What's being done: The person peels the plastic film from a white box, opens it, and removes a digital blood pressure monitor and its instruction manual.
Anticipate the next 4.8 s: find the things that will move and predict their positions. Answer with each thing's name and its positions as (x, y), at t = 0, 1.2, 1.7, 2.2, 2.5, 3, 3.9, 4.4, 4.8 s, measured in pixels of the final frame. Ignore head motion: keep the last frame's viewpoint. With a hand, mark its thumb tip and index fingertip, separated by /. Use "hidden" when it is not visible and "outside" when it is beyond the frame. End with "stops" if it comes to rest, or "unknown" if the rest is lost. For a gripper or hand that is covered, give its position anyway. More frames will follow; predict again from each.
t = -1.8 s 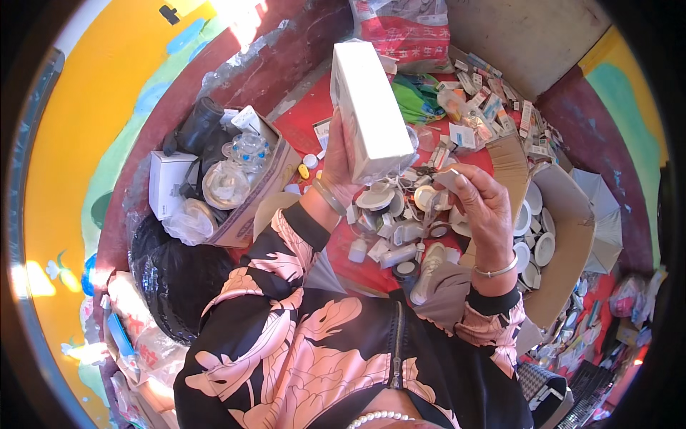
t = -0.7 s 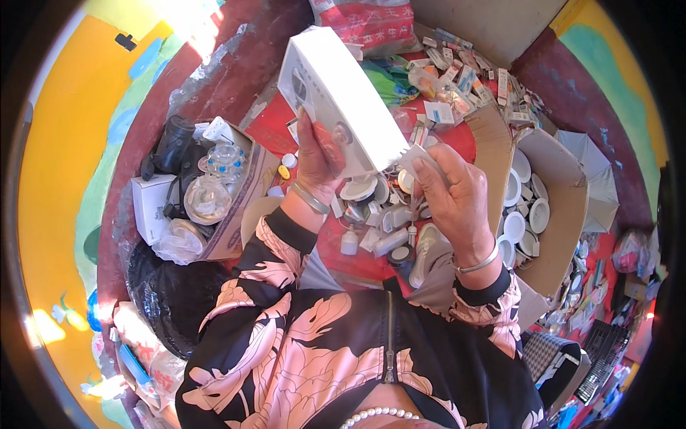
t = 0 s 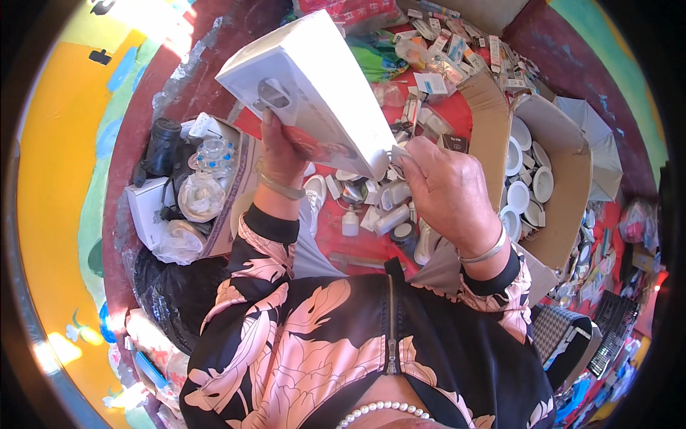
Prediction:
white product box: (311, 94) (347, 108) (346, 105) (347, 108) (340, 105) (367, 131) (380, 107) (375, 118) (398, 162)
small white charger plug: (400, 157) (450, 112) (437, 111) (416, 128) (410, 136) (439, 134) (473, 112) (467, 101) (451, 131)
left hand: (259, 111)/(291, 81) (312, 111)/(333, 90) (311, 102)/(350, 88) (307, 101)/(348, 93) (298, 107)/(345, 94) (346, 132)/(360, 108) (362, 141)/(335, 103) (359, 117)/(351, 103) (342, 143)/(374, 150)
right hand: (406, 161)/(417, 162) (459, 107)/(433, 94) (437, 113)/(431, 105) (411, 135)/(421, 122) (409, 145)/(417, 140) (432, 138)/(438, 133) (477, 104)/(462, 106) (472, 93)/(460, 86) (441, 135)/(435, 119)

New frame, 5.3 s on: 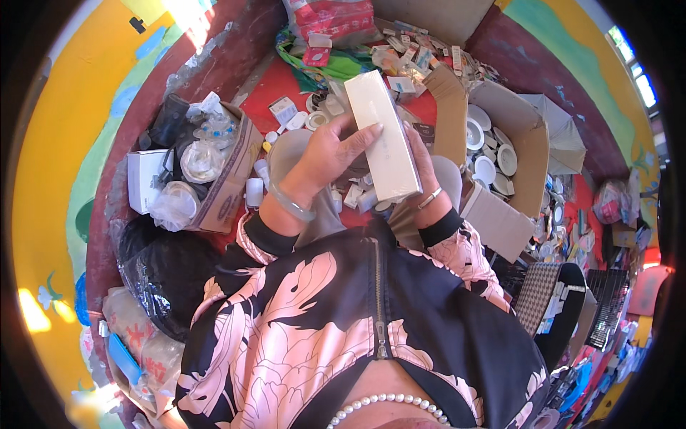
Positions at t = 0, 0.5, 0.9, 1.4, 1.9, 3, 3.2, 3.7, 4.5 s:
white product box: (383, 135) (377, 147) (384, 146) (395, 157) (353, 140) (382, 193) stops
small white charger plug: hidden hidden hidden hidden (442, 141) (408, 184) (397, 182) (403, 176) (380, 161)
grey cloth rag: hidden (342, 176) hidden hidden hidden (346, 198) (345, 208) (351, 209) hidden
left hand: (377, 126)/(377, 122) (370, 135)/(358, 98) (355, 151)/(333, 89) (362, 172)/(362, 129) (339, 169)/(335, 133) (369, 183)/(363, 141) (372, 181)/(365, 148) (371, 179)/(369, 148) (372, 176)/(373, 143)
right hand: (407, 125)/(381, 125) (396, 140)/(369, 140) (407, 134)/(388, 138) (416, 146)/(401, 145) (442, 142)/(429, 132) (405, 188)/(401, 184) (396, 187)/(393, 182) (402, 179)/(399, 175) (382, 166)/(388, 166)

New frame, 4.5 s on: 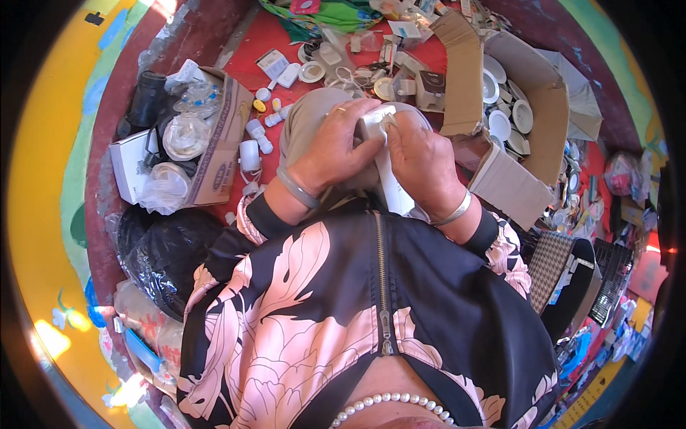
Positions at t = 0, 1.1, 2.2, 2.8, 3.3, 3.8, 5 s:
small white charger plug: (388, 124) (402, 139) (393, 127) (401, 158) (397, 145) (393, 130) (389, 130)
right hand: (391, 131)/(398, 131) (406, 145)/(412, 145) (395, 132)/(403, 134) (400, 163)/(406, 162) (394, 149)/(401, 149) (392, 133)/(397, 132) (388, 135)/(395, 136)

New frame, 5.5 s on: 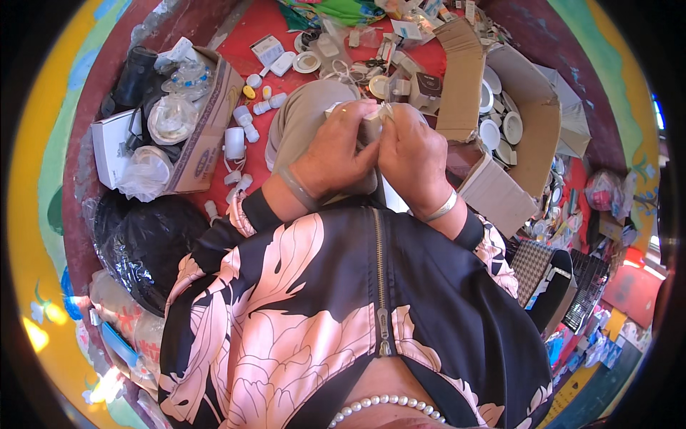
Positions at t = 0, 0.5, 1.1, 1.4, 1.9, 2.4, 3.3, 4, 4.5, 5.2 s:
white product box: (386, 172) (387, 159) (391, 173) (388, 157) (392, 163) (389, 140) (386, 154) (389, 158) (353, 172) (358, 178)
small white charger plug: (385, 112) (407, 134) (379, 102) (396, 86) (393, 84) (408, 80) (424, 77) hidden hidden hidden
grey cloth rag: hidden hidden hidden hidden hidden hidden hidden (344, 191) (302, 202) (314, 209)
left hand: (378, 142)/(374, 106) (379, 147)/(372, 110) (383, 149)/(372, 111) (379, 149)/(371, 109) (383, 147)/(374, 109) (389, 154)/(380, 118) (379, 154)/(381, 118) (374, 158)/(380, 138) (339, 170)/(336, 148) (354, 178)/(352, 155)
right hand: (386, 122)/(394, 123) (402, 136)/(407, 137) (383, 108)/(387, 111) (412, 99)/(395, 76) (396, 117)/(393, 114) (428, 99)/(426, 94) (419, 75)/(428, 50) (372, 184)/(376, 119) (360, 201)/(348, 147) (383, 203)/(373, 150)

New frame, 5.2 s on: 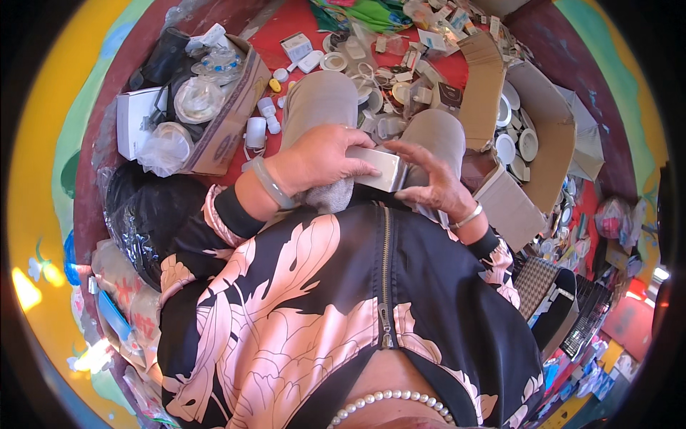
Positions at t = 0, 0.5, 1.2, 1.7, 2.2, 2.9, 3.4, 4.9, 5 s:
white product box: (375, 169) (381, 170) (381, 171) (379, 171) (386, 150) (376, 153) (380, 157) (491, 107) (473, 109)
clear plastic film: hidden hidden (407, 176) (405, 173) (390, 170) (362, 133) (296, 72) (385, 129) (382, 128)
grey cloth rag: (329, 195) (338, 199) (338, 198) (335, 202) (342, 192) (325, 175) (267, 114) (314, 159) (301, 165)
left hand: (371, 169)/(371, 147) (378, 175)/(379, 151) (375, 172)/(378, 149) (370, 185)/(380, 146) (366, 166)/(379, 127) (350, 131)/(341, 129) (288, 78)/(284, 61) (360, 139)/(346, 143) (342, 126)/(331, 138)
right hand: (397, 195)/(392, 144) (404, 165)/(413, 171) (415, 184)/(413, 200) (406, 196)/(414, 164) (391, 187)/(400, 187) (376, 174)/(386, 119) (397, 184)/(403, 136) (532, 168)/(537, 139) (529, 153)/(532, 129)

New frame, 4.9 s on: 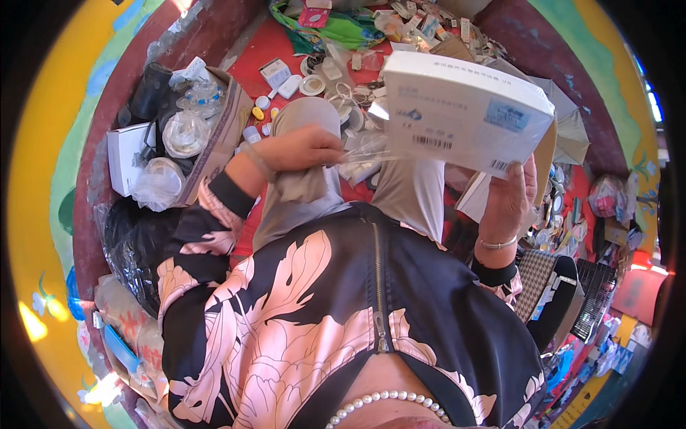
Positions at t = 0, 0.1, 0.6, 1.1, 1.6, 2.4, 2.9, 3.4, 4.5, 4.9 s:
white product box: (463, 113) (447, 116) (417, 108) (419, 115) (405, 117) (381, 117) (401, 156) (378, 128) (368, 136) (375, 134)
clear plastic film: (364, 148) (360, 148) (307, 122) (333, 109) (337, 103) (315, 114) (183, 114) (243, 210) hidden hidden
grey cloth rag: (300, 184) (287, 191) (256, 176) (303, 178) (329, 184) (325, 186) (272, 196) (238, 203) (322, 192) (325, 204)
left hand: (341, 160)/(329, 165) (322, 151)/(313, 163) (260, 104)/(267, 121) (319, 122)/(304, 86) (358, 151)/(316, 73) (315, 125)/(328, 130) (155, 115)/(164, 117) (238, 172)/(229, 170) (365, 147)/(353, 101) (361, 180)/(346, 99)
right hand: (511, 165)/(513, 136) (506, 151)/(507, 127) (476, 139)/(462, 130) (474, 140)/(459, 133) (461, 139)/(446, 134) (425, 140)/(410, 130) (445, 161)/(432, 147) (423, 151)/(424, 116) (378, 116)/(373, 90) (395, 126)/(370, 116)

